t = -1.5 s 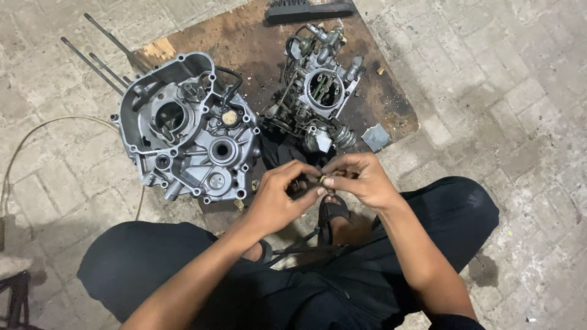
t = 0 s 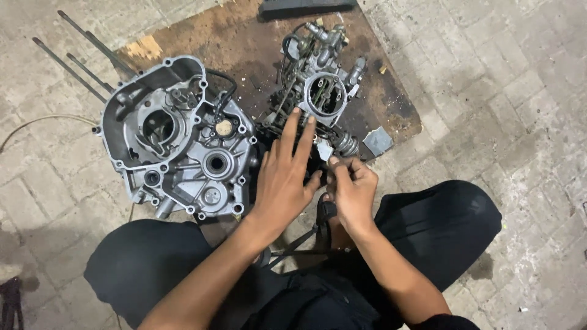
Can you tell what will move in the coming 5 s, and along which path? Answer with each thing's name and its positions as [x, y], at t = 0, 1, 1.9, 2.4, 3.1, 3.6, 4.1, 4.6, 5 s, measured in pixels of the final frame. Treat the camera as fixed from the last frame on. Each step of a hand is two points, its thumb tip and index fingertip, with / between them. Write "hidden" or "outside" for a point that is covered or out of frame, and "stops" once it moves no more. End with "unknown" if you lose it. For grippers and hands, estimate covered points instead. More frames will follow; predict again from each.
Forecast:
left hand: [313, 172]/[314, 119] [297, 168]/[311, 110] [297, 170]/[313, 111] [296, 171]/[314, 112] [299, 176]/[315, 113] stops
right hand: [336, 160]/[330, 172] [331, 161]/[330, 177] [337, 158]/[334, 171] [327, 151]/[365, 128] [329, 155]/[349, 126] [324, 155]/[347, 127] [331, 147]/[348, 128] [332, 149]/[348, 128] [328, 154]/[348, 126]

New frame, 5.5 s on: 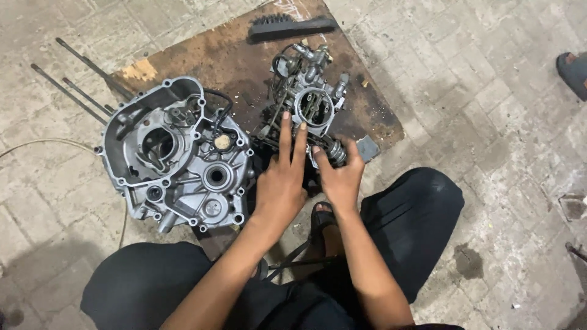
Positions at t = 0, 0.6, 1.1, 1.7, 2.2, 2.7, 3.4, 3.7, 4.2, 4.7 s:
right hand: [316, 150]/[332, 137] [317, 150]/[331, 136] [317, 149]/[331, 135] [312, 156]/[327, 138] [310, 159]/[329, 135] [326, 153]/[332, 134] stops

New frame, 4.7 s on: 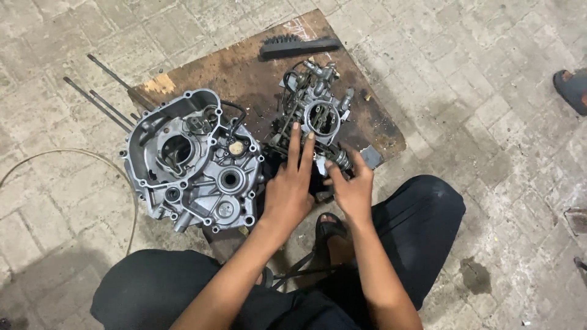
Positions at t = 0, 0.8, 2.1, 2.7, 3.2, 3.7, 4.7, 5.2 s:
right hand: [330, 163]/[340, 144] [331, 161]/[339, 145] [331, 162]/[339, 146] [325, 169]/[354, 147] [324, 167]/[342, 152] [320, 160]/[349, 149] [321, 163]/[342, 158] [321, 162]/[343, 157]

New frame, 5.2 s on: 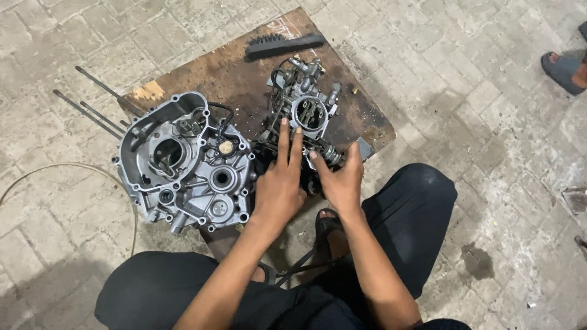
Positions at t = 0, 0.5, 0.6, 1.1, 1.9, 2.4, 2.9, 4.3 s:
right hand: [312, 155]/[334, 149] [312, 164]/[335, 152] [311, 164]/[334, 153] [321, 152]/[339, 148] [320, 157]/[338, 148] [322, 164]/[338, 151] [323, 153]/[338, 149] [322, 160]/[338, 154]

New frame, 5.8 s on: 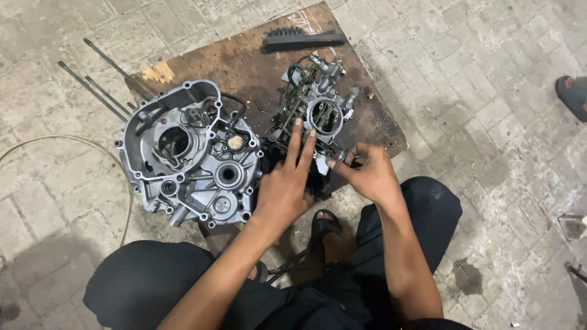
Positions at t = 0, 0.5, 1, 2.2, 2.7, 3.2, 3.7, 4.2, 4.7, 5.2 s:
metal carburetor: [316, 112] [318, 112] [316, 112] [315, 114] [316, 113] [316, 113] [321, 114] [330, 118] [343, 116] [343, 117]
small folded piece of sandpaper: hidden hidden hidden [366, 151] [330, 191] [339, 181] [358, 160] [375, 158] [380, 160] [372, 159]
left hand: [296, 195]/[311, 131] [299, 193]/[313, 130] [298, 194]/[312, 130] [329, 175]/[324, 170] [326, 192]/[330, 189] [321, 179]/[317, 172] [317, 165]/[306, 119] [324, 160]/[330, 142] [346, 154]/[356, 144] [346, 158]/[356, 146]
right hand: [333, 162]/[347, 165] [332, 172]/[349, 170] [331, 170]/[347, 168] [365, 155]/[368, 156] [335, 194]/[334, 186] [341, 185]/[342, 181] [358, 162]/[359, 162] [378, 158]/[376, 157] [382, 161]/[384, 157] [377, 164]/[374, 158]

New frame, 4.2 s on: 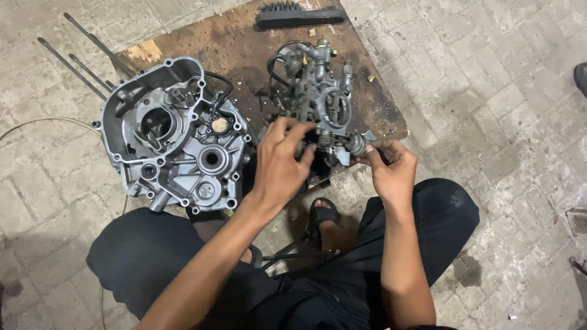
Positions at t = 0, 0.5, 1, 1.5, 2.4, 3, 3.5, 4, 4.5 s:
metal carburetor: [316, 101] [331, 100] [330, 101] [327, 102] stops
small folded piece of sandpaper: [368, 146] [373, 149] [365, 147] [364, 150] [358, 157] [371, 149] [364, 146] [360, 141] [361, 135]
left hand: [310, 146]/[316, 127] [334, 140]/[344, 130] [334, 145]/[344, 132] [330, 146]/[339, 134] [334, 145]/[338, 136] [339, 148]/[338, 139] stops
right hand: [370, 146]/[369, 145] [375, 149]/[378, 146] [370, 152]/[367, 146] [370, 153]/[367, 147] [363, 157]/[361, 154] [374, 151]/[373, 149] [368, 148]/[367, 144] [362, 145]/[364, 140] [365, 141]/[365, 137]

